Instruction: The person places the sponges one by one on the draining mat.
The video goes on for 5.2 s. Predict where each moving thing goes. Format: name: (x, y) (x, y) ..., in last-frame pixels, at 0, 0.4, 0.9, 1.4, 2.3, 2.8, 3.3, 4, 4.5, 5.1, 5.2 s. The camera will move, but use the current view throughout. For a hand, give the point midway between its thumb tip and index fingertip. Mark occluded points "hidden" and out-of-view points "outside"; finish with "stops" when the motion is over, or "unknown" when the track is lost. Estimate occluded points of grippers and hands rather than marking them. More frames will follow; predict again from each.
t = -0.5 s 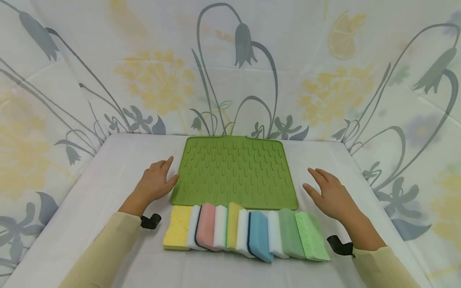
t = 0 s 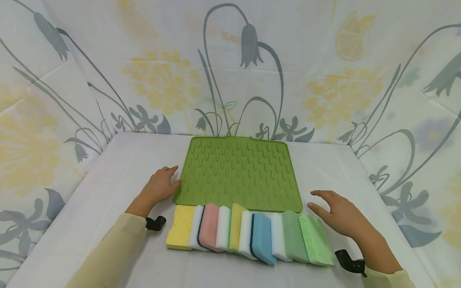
light green speckled sponge: (316, 239) (316, 239) (316, 240) (317, 240) (305, 210) (289, 190) (271, 177) (250, 163) (238, 157) (223, 152) (221, 151)
left hand: (181, 173) (182, 177) (182, 179) (182, 181) stops
right hand: (311, 198) (313, 216) (312, 223) (310, 224) (298, 196) (283, 178) (266, 165) (247, 151) (234, 144) (222, 140) (220, 139)

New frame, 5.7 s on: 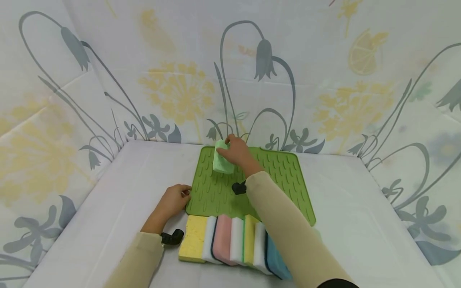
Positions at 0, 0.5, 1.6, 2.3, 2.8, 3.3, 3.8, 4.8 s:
light green speckled sponge: (223, 158) (216, 157) (211, 160) stops
right hand: (223, 146) (219, 146) (213, 150) (214, 151) (216, 151) (224, 156) (237, 159) (262, 176)

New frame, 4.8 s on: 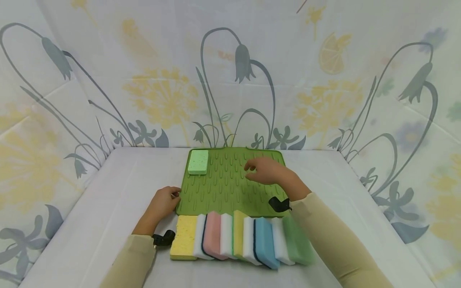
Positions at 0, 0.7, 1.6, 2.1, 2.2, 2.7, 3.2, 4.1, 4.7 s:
sage green sponge: (297, 241) (297, 241) (297, 241) (297, 241) (297, 241) (298, 241) (298, 240) (293, 226) (283, 215)
right hand: (247, 173) (265, 186) (281, 201) (287, 212) (287, 214) (287, 218) (287, 218) (285, 205) (274, 194)

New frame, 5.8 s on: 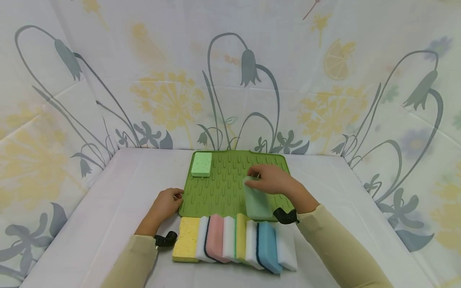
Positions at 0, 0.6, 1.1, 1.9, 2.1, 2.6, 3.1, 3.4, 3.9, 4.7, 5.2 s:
sage green sponge: (257, 199) (240, 191) (226, 185) (208, 184) (206, 184) (201, 189) (198, 192) stops
right hand: (248, 181) (232, 172) (219, 167) (204, 166) (202, 168) (202, 172) (199, 175) (196, 177) (195, 179) (197, 178) (201, 177)

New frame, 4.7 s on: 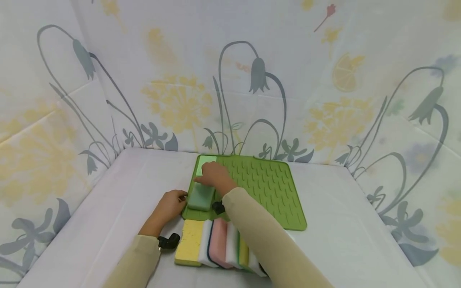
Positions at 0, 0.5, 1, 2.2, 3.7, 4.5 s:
white sponge: (290, 247) (290, 247) (290, 247) (290, 247) (290, 247) (295, 257)
right hand: (203, 180) (207, 180) (211, 179) (241, 188) (282, 217) (282, 232)

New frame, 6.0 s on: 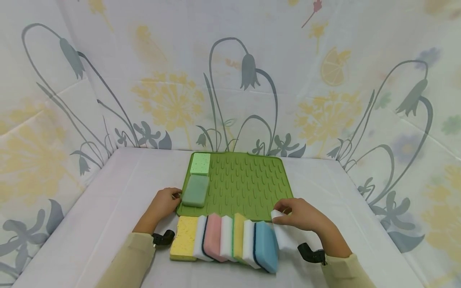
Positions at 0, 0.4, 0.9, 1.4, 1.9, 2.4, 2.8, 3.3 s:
white sponge: (285, 234) (281, 222) (275, 209) (264, 198) (256, 190) (246, 184) (239, 180) (233, 177)
right hand: (275, 216) (270, 206) (264, 195) (253, 186) (246, 178) (236, 172) (230, 169) (226, 165)

